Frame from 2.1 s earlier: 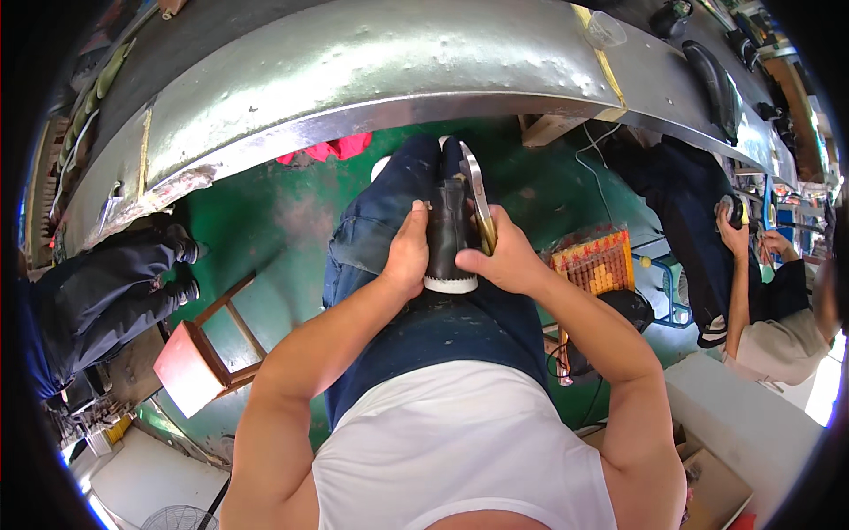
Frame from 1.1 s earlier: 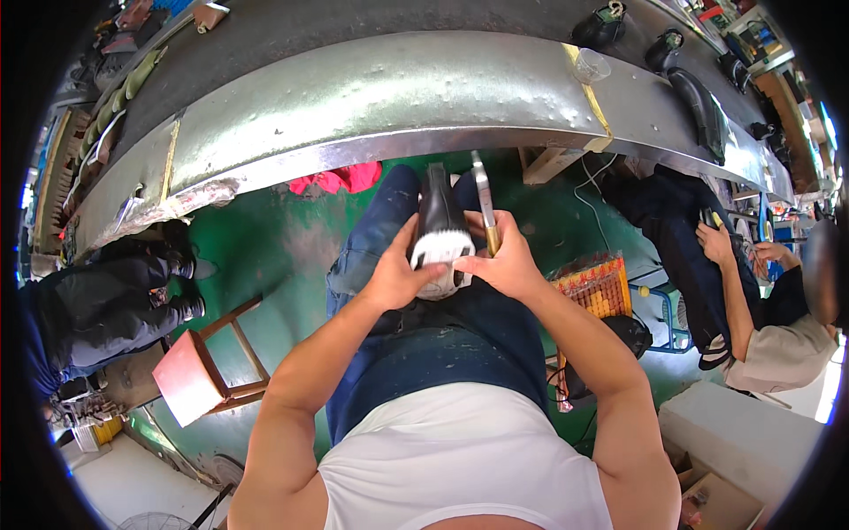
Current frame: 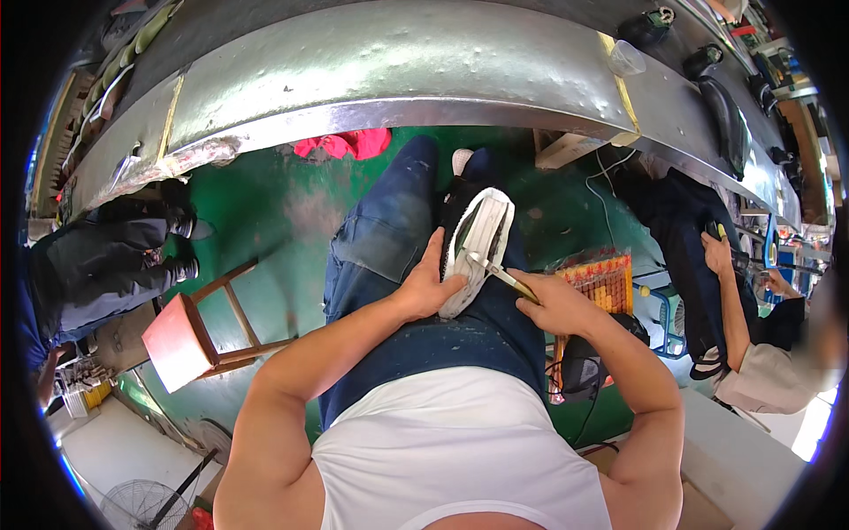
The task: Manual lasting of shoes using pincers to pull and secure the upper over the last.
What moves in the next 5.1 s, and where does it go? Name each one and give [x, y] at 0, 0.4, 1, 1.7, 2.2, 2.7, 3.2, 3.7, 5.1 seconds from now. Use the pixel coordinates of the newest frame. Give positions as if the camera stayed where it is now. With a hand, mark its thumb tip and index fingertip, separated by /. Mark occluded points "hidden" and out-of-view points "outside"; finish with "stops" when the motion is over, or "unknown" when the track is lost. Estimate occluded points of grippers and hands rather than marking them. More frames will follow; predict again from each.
black leather shoe on a last: [475, 249] [476, 250] [464, 239] [470, 242] [466, 241] [466, 244] [457, 212] [465, 248] [482, 251]
metal lasting pincers with yellowish handles: [505, 277] [492, 256] [476, 265] [495, 241] [479, 214] [473, 250] [537, 249] [515, 273] [510, 272]
left hand: [463, 280]/[436, 228] [464, 283]/[437, 229] [423, 223]/[431, 222] [454, 251]/[457, 215] [458, 255]/[465, 218] [450, 268]/[430, 227] [463, 221]/[444, 157] [443, 216]/[452, 216] [471, 274]/[465, 215]
right hand: [520, 302]/[514, 274] [522, 283]/[538, 277] [490, 282]/[493, 271] [509, 261]/[518, 257] [490, 234]/[503, 237] [487, 271]/[497, 273] [540, 255]/[526, 267] [522, 306]/[523, 300] [528, 283]/[528, 268]

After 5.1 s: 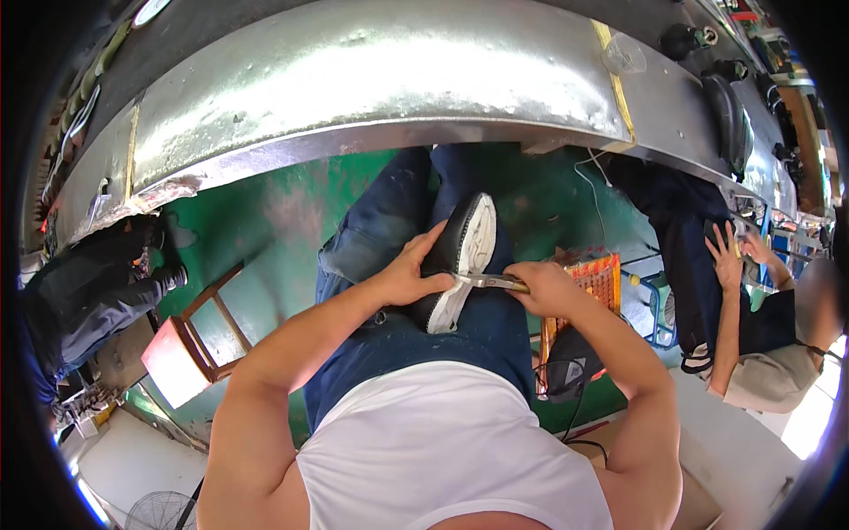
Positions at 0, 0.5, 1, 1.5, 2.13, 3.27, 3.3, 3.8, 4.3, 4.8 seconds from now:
metal lasting pincers with yellowish handles: [491, 281] [492, 257] [503, 268] [485, 229] [486, 264] [464, 304] [462, 304] [470, 316] [477, 279] [497, 264]
left hand: [450, 287]/[442, 223] [447, 267]/[429, 216] [447, 264]/[460, 226] [447, 262]/[438, 214] [459, 269]/[439, 211] [454, 263]/[440, 210] [453, 263]/[439, 211] [453, 272]/[433, 214] [445, 291]/[418, 232] [466, 286]/[424, 215]
right hand: [509, 292]/[509, 276] [500, 290]/[498, 282] [510, 293]/[504, 298] [494, 244]/[505, 264] [491, 288]/[496, 291] [486, 323]/[488, 304] [487, 326]/[487, 306] [496, 334]/[496, 320] [485, 316]/[490, 309] [499, 296]/[498, 295]

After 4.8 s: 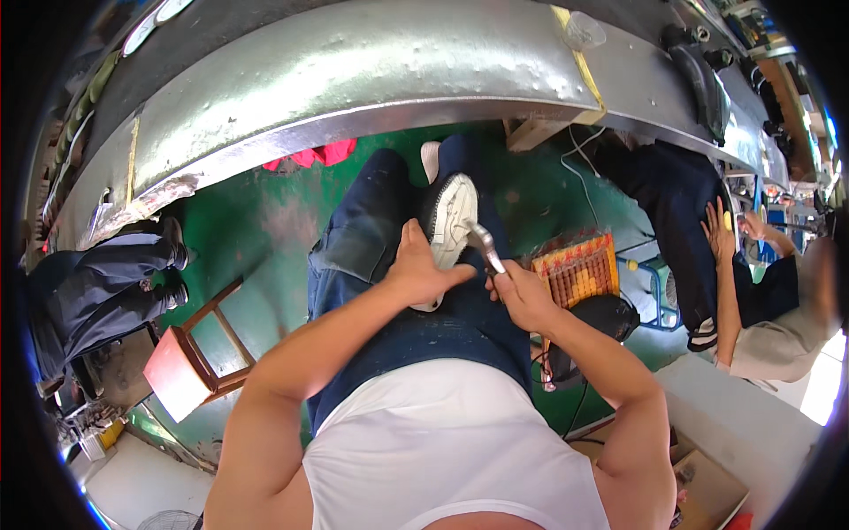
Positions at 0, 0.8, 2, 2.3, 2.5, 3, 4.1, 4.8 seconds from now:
black leather shoe on a last: [448, 236] [361, 90] [415, 231] [426, 224] [422, 224] [414, 228] [376, 33] outside
metal lasting pincers with yellowish handles: [488, 252] [507, 77] [512, 62] [512, 62] [512, 62] [512, 62] [512, 62] [494, 65]
left hand: [459, 276]/[414, 210] [309, 99]/[382, 86] [381, 205]/[412, 211] [398, 200]/[424, 208] [400, 196]/[424, 200] [396, 199]/[424, 204] [347, 32]/[355, 17] [399, 3]/outside
right hand: [492, 281]/[491, 283] [516, 106]/[533, 84] [430, 180]/[413, 202] [447, 174]/[421, 198] [449, 177]/[424, 193] [411, 291]/[440, 191] [384, 115]/[409, 23] [502, 88]/[521, 54]

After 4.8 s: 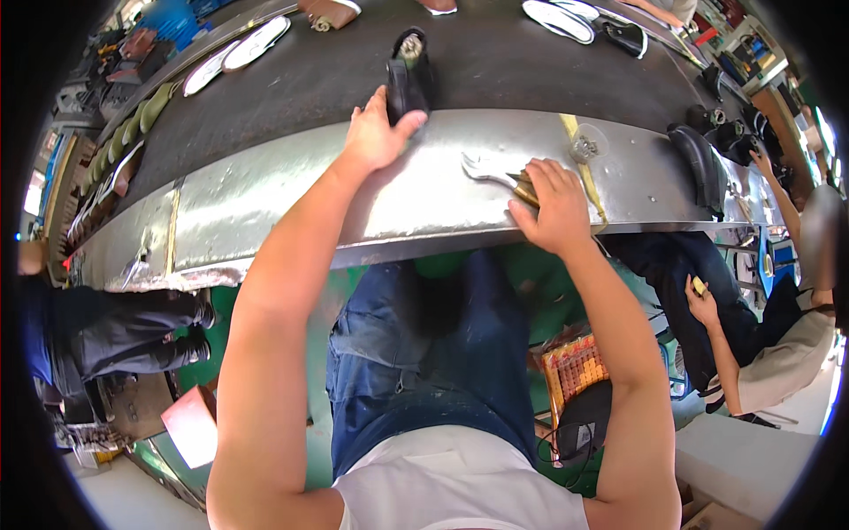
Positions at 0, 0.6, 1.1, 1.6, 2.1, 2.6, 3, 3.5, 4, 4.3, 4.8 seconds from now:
black leather shoe on a last: [409, 77] [504, 64] stops
left hand: [422, 116]/[376, 87] [400, 203]/[384, 167] [320, 306]/[317, 319] [301, 312]/[297, 303] [303, 376]/[299, 369] [395, 453]/[395, 438] [399, 439]/[399, 435] [389, 439]/[388, 439] [356, 386]/[357, 380] [343, 334]/[323, 332] [326, 372]/[307, 358]
right hand: [514, 204]/[531, 169] [521, 200]/[540, 166] [513, 313]/[531, 307] [524, 328]/[537, 323] [560, 371]/[570, 368] [496, 447]/[497, 437] [495, 428]/[501, 426] [491, 437]/[497, 433] [504, 433]/[507, 425] [523, 362]/[534, 350] [543, 389]/[555, 384]

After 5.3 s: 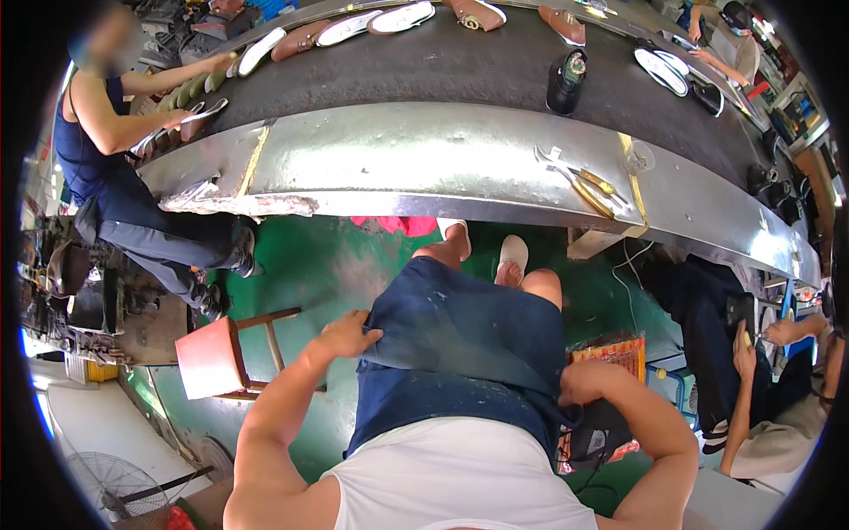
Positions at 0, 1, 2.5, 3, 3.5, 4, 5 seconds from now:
metal lasting pincers with yellowish handles: [578, 182] [567, 196] [583, 271] [514, 336] [500, 312] [506, 317] [497, 308]
brown leather shoe on a last: [401, 19] [401, 19] [487, 337] [479, 300] [459, 303] [463, 304] [451, 298]
left hand: [380, 329]/[367, 308] [382, 42]/[348, 33] [507, 339]/[494, 294] [475, 288]/[476, 256] [468, 304]/[470, 260] [469, 291]/[470, 260] [455, 276]/[456, 261]
right hand: [561, 401]/[568, 393] [584, 223]/[593, 190] [574, 302]/[582, 285] [518, 370]/[512, 356] [511, 338]/[514, 332] [510, 340]/[502, 338] [501, 334]/[500, 339]

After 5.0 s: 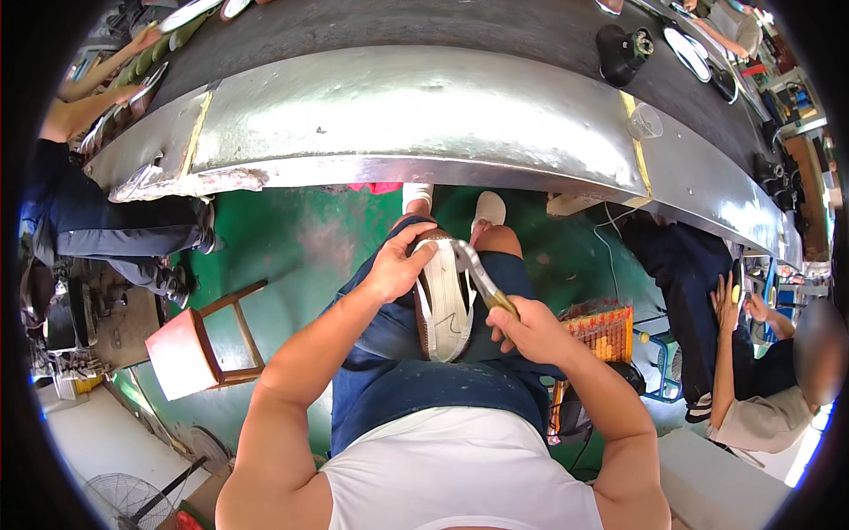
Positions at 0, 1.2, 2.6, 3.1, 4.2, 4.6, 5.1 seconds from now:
metal lasting pincers with yellowish handles: [486, 284] [523, 285] [500, 285] [531, 250] [488, 324] [492, 297] [509, 295]
brown leather shoe on a last: [443, 295] [476, 301] [450, 304] [450, 300] [473, 297] stops
left hand: [435, 246]/[435, 227] [447, 332]/[445, 279] [424, 314]/[435, 283] [426, 312]/[436, 281] [444, 289]/[452, 284] [448, 290]/[444, 272] [464, 300]/[464, 267]
right hand: [491, 314]/[489, 317] [514, 322]/[519, 314] [532, 313]/[536, 315] [536, 279]/[524, 280] [511, 348]/[511, 329] [515, 320]/[516, 288] [523, 324]/[528, 325]

